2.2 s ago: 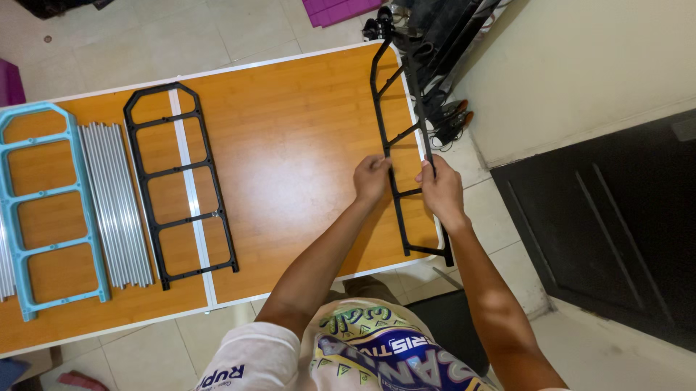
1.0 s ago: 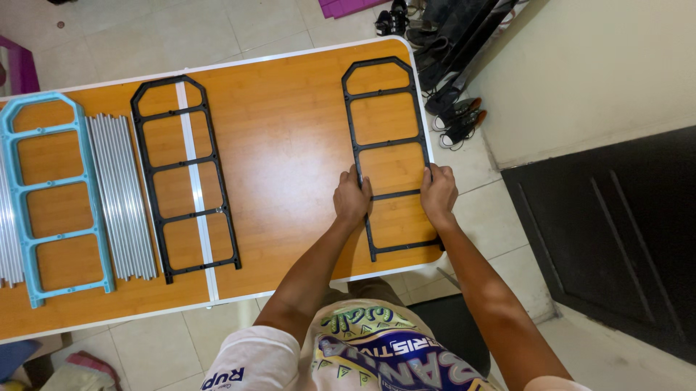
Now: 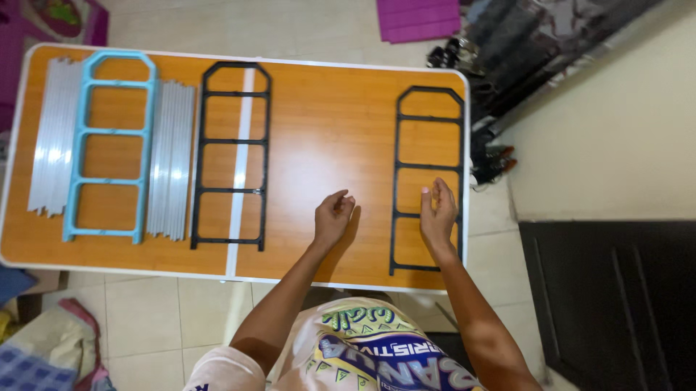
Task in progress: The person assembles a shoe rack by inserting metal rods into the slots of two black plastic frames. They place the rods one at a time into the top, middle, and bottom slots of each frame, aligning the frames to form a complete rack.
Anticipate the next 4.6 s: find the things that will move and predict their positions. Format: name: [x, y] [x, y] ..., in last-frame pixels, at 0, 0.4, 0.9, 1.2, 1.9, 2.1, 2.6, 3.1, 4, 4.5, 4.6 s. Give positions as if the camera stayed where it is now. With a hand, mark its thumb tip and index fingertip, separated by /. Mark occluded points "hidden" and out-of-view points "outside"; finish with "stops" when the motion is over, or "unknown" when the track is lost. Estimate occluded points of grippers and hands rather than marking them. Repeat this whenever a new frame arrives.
black plastic ladder-shaped frame: [233, 149] [233, 149] [233, 149] [233, 149] [234, 160] [239, 159] [247, 157] [260, 162] [332, 179] stops
left hand: [352, 200]/[347, 192] [301, 195]/[296, 186] [225, 194]/[221, 186] [211, 196]/[207, 190] [206, 203]/[201, 199] [209, 185]/[199, 181] [215, 178]/[210, 174] [226, 173]/[222, 177] [302, 181]/[295, 191] stops
right hand: [426, 188]/[437, 177] [380, 176]/[390, 164] [301, 155]/[309, 143] [268, 154]/[278, 143] [257, 149]/[267, 134] [270, 152]/[283, 145] [274, 151]/[281, 153] [291, 152]/[298, 145] [360, 171]/[367, 165] stops

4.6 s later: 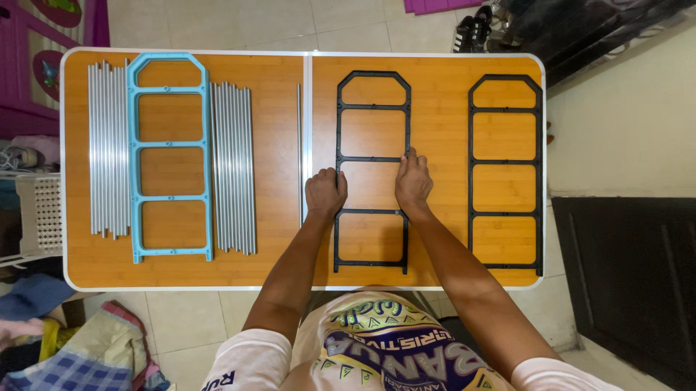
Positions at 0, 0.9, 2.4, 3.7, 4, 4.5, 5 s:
silver metal rod: [299, 164] [299, 164] [281, 161] [294, 169] [332, 182] [376, 194] [388, 195]
left hand: [340, 173]/[335, 181] [330, 176]/[321, 178] [286, 187]/[271, 185] [274, 187]/[263, 199] [320, 188]/[298, 200] [367, 197]/[339, 205] [379, 198]/[352, 207]
right hand: [403, 158]/[411, 148] [426, 161]/[433, 150] [290, 151]/[281, 131] [319, 150]/[334, 149] [363, 173]/[379, 176] [405, 200]/[423, 200] [409, 202]/[435, 200]

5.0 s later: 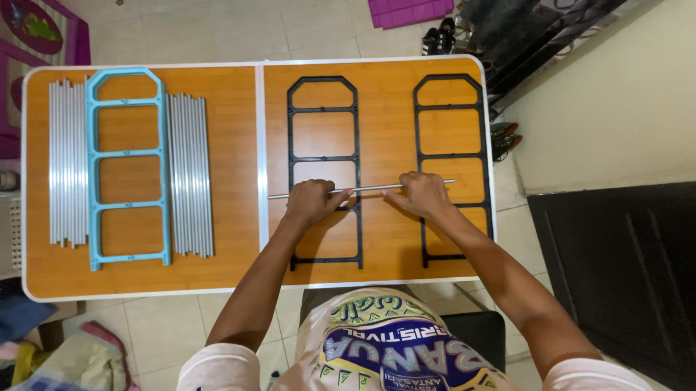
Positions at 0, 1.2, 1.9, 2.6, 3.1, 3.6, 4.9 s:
black plastic ladder-shaped frame: [324, 165] [324, 165] [314, 175] [268, 188] [265, 194] [276, 188] [260, 184]
silver metal rod: [362, 189] [380, 180] [392, 180] [386, 169] [385, 166] [393, 164] [378, 139]
left hand: [352, 192]/[328, 204] [328, 169]/[314, 186] [285, 161]/[279, 168] [235, 165]/[230, 158] [249, 168]/[244, 161] [275, 162]/[272, 159] [238, 93]/[245, 118]
right hand: [382, 195]/[408, 192] [376, 186]/[396, 185] [390, 186]/[413, 189] [381, 173]/[404, 176] [381, 170]/[401, 174] [389, 167]/[410, 173] [370, 145]/[392, 148]

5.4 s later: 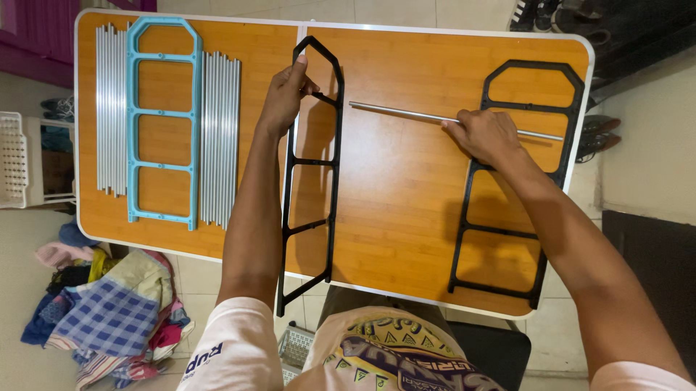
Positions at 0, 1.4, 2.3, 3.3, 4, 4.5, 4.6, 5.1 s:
black plastic ladder-shaped frame: [313, 167] [312, 172] [310, 171] [319, 177] [332, 178] stops
silver metal rod: [456, 122] [454, 103] [458, 101] [469, 112] [456, 117] stops
left hand: [302, 56]/[305, 87] [297, 63]/[302, 92] [291, 63]/[295, 93] [300, 70]/[309, 98] [326, 87]/[343, 89] [336, 101]/[346, 99] [333, 103]/[346, 98] [334, 99]/[358, 111]
right hand: [442, 125]/[465, 131] [431, 109]/[454, 109] [429, 106]/[453, 110] [418, 114]/[426, 120] [421, 118]/[431, 121] [419, 118]/[430, 121] stops

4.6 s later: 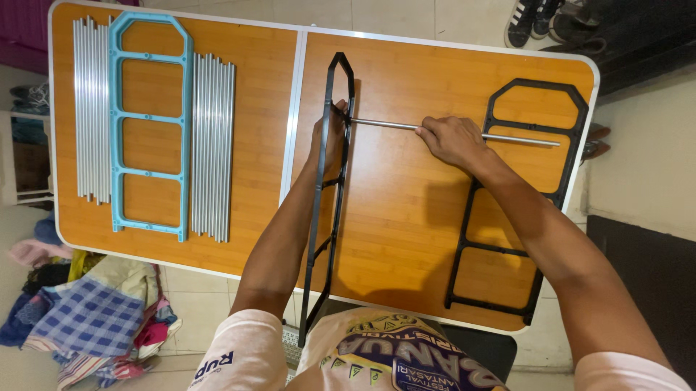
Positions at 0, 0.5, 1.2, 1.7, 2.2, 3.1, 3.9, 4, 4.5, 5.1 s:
black plastic ladder-shaped frame: [331, 186] [326, 187] [324, 184] [325, 183] [321, 184] [324, 182] [323, 177] [321, 178] [320, 175] [341, 186]
silver metal rod: [456, 133] [453, 129] [451, 128] [448, 129] [448, 128] stops
left hand: [330, 108]/[343, 103] [332, 106]/[356, 119] [333, 116]/[345, 135] [331, 111]/[342, 133] [333, 111]/[344, 135] [315, 110]/[337, 123] [338, 130]/[335, 121] [339, 129]/[336, 121] [325, 125]/[326, 123] [287, 162]/[282, 147]
right hand: [417, 129]/[428, 133] [415, 127]/[427, 131] [413, 127]/[423, 134] [405, 126]/[423, 129] [411, 126]/[418, 131] [414, 128]/[424, 127] [418, 129]/[419, 120] [418, 130]/[417, 120] [432, 140]/[447, 117] [487, 179]/[509, 161]

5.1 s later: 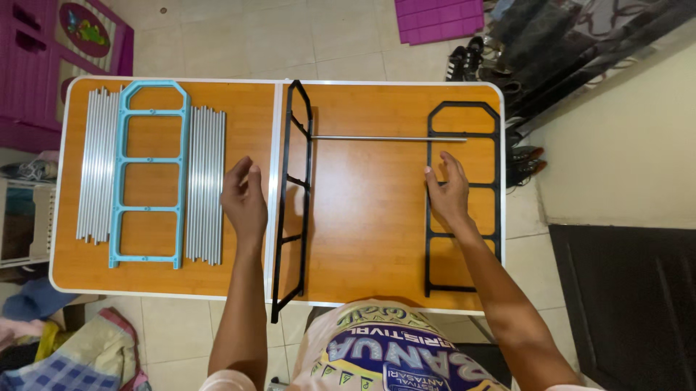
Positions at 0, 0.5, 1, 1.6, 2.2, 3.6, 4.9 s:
black plastic ladder-shaped frame: [463, 190] [463, 190] [463, 190] [470, 203] [465, 211] [510, 208] [514, 201]
silver metal rod: [388, 139] [388, 139] [400, 141] [392, 150] [396, 154] [395, 152] [389, 150]
left hand: [254, 168]/[249, 159] [405, 170]/[399, 156] [460, 152]/[455, 143] [460, 154]/[460, 144] [476, 156]/[462, 155] [479, 149]/[463, 153] [474, 146]/[458, 148]
right hand: [427, 169]/[442, 152] [460, 183]/[475, 170] [502, 188]/[518, 177] [515, 182]/[531, 175] [510, 182]/[520, 180] [557, 175]/[557, 162] [557, 157]/[545, 165]

